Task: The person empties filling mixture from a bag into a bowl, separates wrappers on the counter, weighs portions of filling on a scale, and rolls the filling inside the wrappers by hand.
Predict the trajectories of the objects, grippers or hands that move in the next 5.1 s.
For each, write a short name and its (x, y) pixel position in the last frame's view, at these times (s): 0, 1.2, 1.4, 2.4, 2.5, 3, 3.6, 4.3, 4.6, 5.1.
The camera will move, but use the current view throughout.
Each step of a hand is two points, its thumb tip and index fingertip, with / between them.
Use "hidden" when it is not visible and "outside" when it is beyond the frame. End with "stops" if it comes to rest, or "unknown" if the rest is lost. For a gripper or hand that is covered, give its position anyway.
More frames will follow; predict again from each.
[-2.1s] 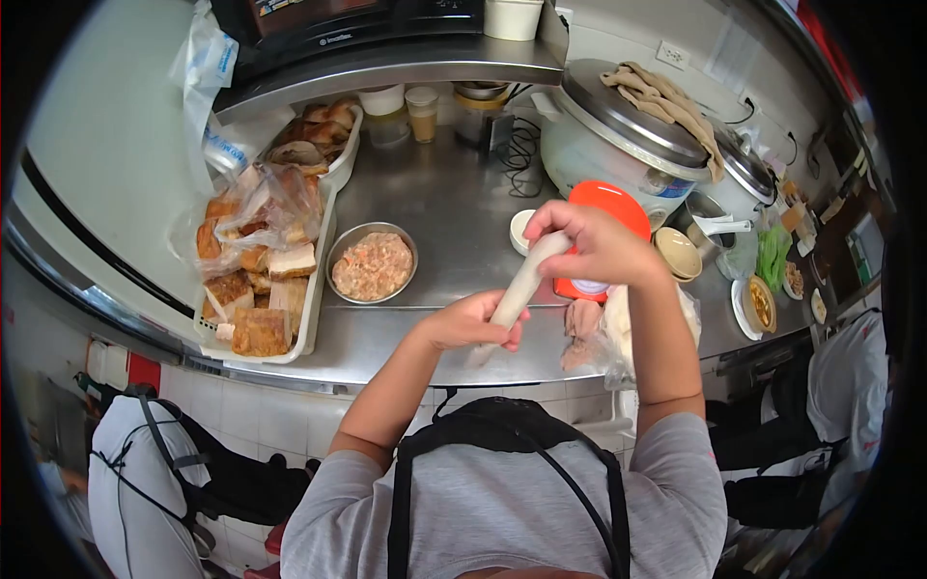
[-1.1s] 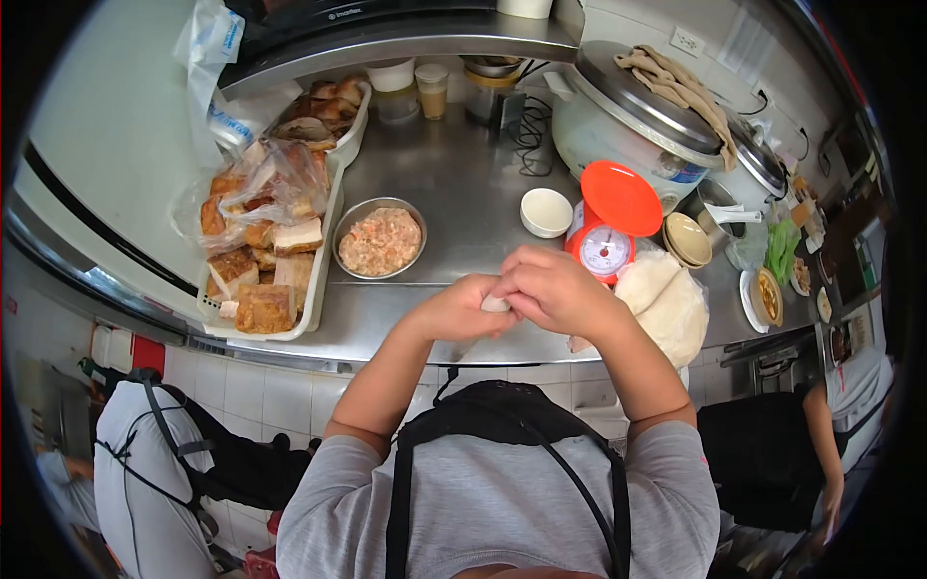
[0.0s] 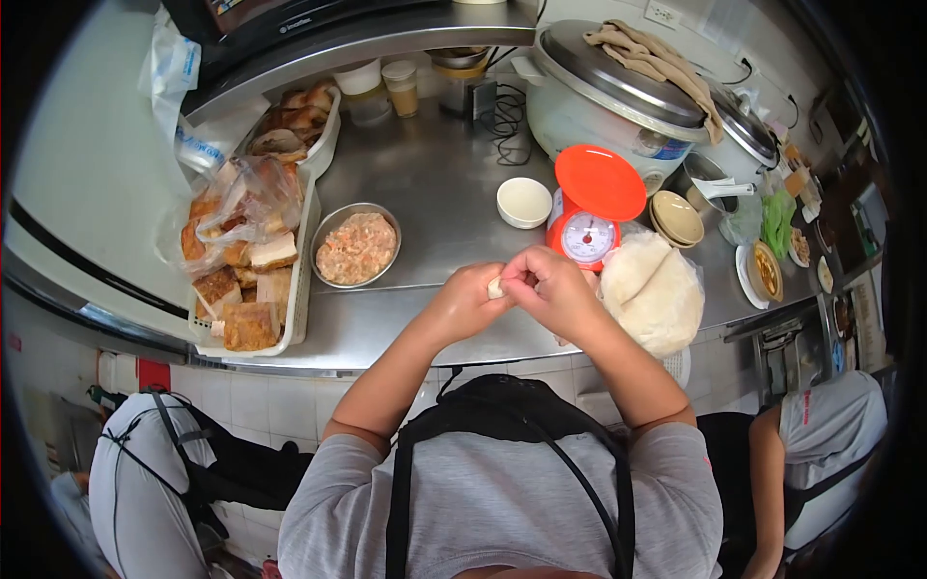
long white spring roll: (494, 292) (490, 264) (504, 250) (350, 175) (341, 177) stops
left hand: (519, 295)/(512, 283) (505, 221)/(515, 231) (435, 183)/(478, 183) (302, 337)/(315, 332) (302, 333)/(315, 329) (325, 300)/(334, 298) (344, 278)/(337, 279) stops
right hand: (510, 288)/(509, 277) (510, 266)/(494, 226) (504, 280)/(491, 252) (345, 177)/(351, 162) (338, 180)/(343, 164) (320, 179)/(322, 177) (344, 273)/(324, 266) (349, 255)/(340, 244) (362, 246)/(355, 222) (378, 176)/(372, 170)

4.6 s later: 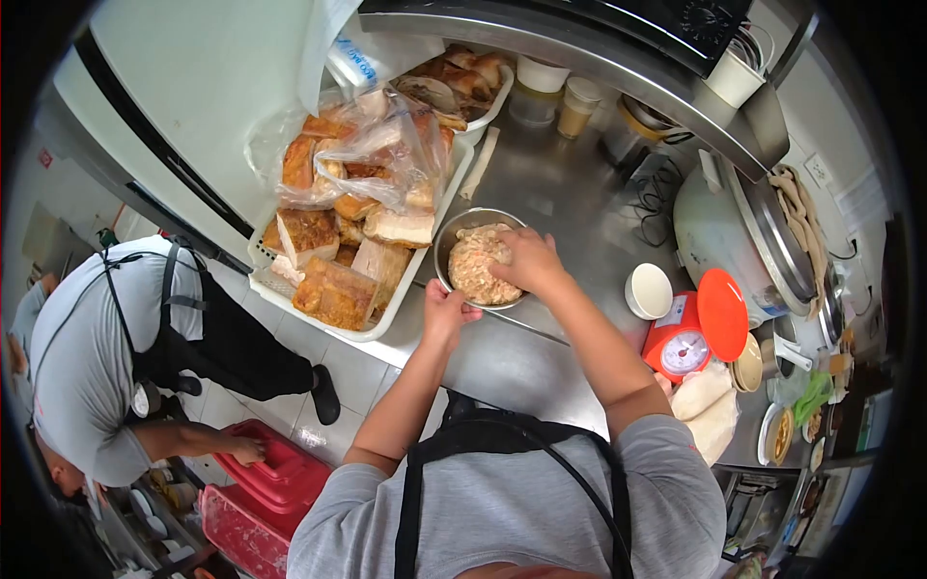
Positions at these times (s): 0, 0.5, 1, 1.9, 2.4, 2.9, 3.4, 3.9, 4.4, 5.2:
portion of minced meat filling: hidden (560, 227) (723, 306) (721, 316) stops
thin round white wrapper: hidden hidden hidden hidden hidden (696, 415) (692, 416) (691, 418) (702, 402) (701, 395)
left hand: (462, 290)/(454, 282) (460, 291)/(451, 287) (469, 320)/(462, 315) (470, 326)/(460, 317) (508, 333)/(504, 328) (674, 405)/(681, 395) (681, 449)/(691, 442) (704, 413)/(701, 416) (733, 391)/(732, 390) (740, 416)/(738, 412)
right hand: (500, 268)/(502, 236) (571, 220)/(563, 206) (731, 312)/(737, 289) (747, 311)/(744, 302) (754, 359)/(753, 370) (687, 439)/(686, 433) (714, 451)/(713, 446) (726, 443)/(725, 436) (720, 433)/(740, 418) (719, 449)/(744, 378)

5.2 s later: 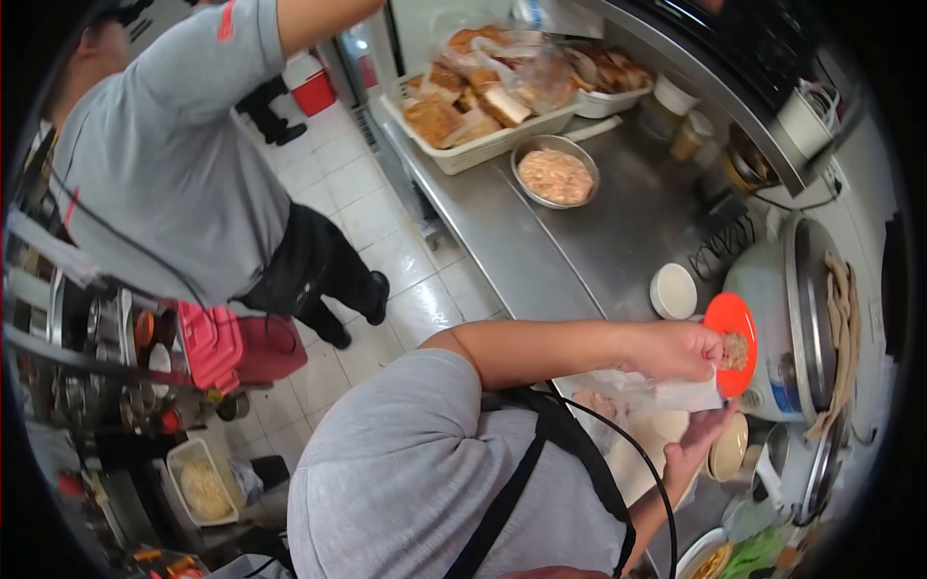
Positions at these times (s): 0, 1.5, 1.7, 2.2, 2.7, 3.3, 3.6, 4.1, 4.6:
portion of minced meat filling: (733, 350) (733, 350) (725, 341) (698, 313) (660, 277) (542, 273) stops
thin round white wrapper: (675, 394) (542, 277) stops
left hand: (710, 379)/(709, 377) (487, 227)/(493, 221) (490, 226)/(497, 218) (488, 220)/(490, 214) (493, 221)/(494, 217) (533, 278)/(554, 258) (532, 270)/(555, 252) (535, 267)/(553, 260) (528, 271)/(547, 260)
right hand: (668, 442)/(726, 391) (564, 278)/(572, 267) (693, 292)/(721, 290) (728, 327)/(747, 336) (652, 281)/(665, 266) (539, 276)/(551, 267) (535, 283)/(556, 271) (535, 274)/(547, 267) (534, 276)/(548, 266)

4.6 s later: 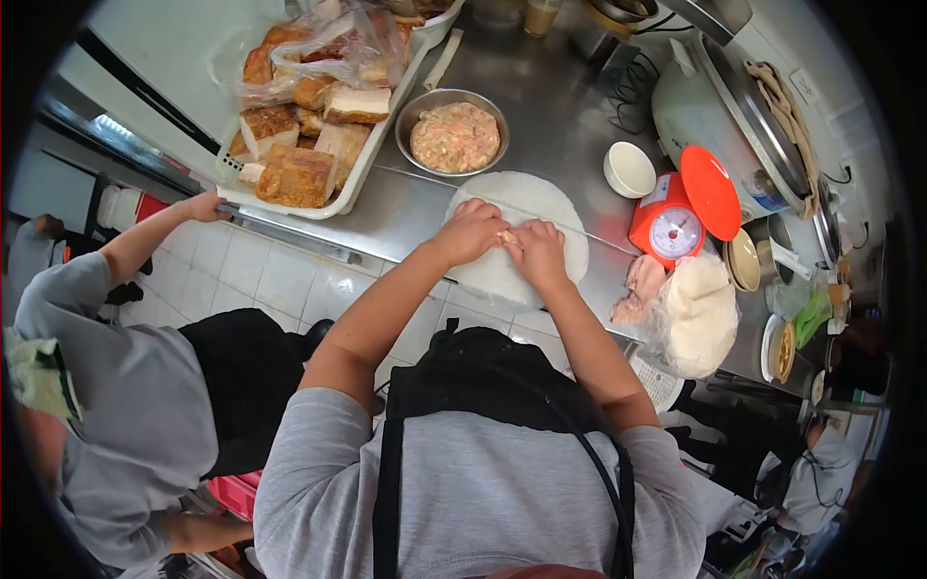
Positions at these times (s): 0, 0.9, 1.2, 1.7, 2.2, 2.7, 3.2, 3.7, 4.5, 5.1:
portion of minced meat filling: (505, 237) (529, 242) (533, 244) (545, 252) (541, 247) (548, 251) (548, 251) (558, 255) (564, 256) (553, 254)
left hand: (497, 249)/(507, 226) (521, 247)/(527, 236) (518, 250)/(525, 236) (528, 252)/(540, 238) (539, 255)/(549, 242) (540, 256)/(548, 243) (552, 262)/(560, 251) (559, 265)/(569, 253) (566, 271)/(577, 257) (539, 261)/(546, 249)
right hand: (507, 250)/(513, 232) (529, 253)/(535, 242) (526, 253)/(532, 241) (535, 258)/(544, 243) (544, 260)/(552, 251) (549, 263)/(555, 251) (557, 268)/(564, 254) (572, 271)/(579, 261) stops

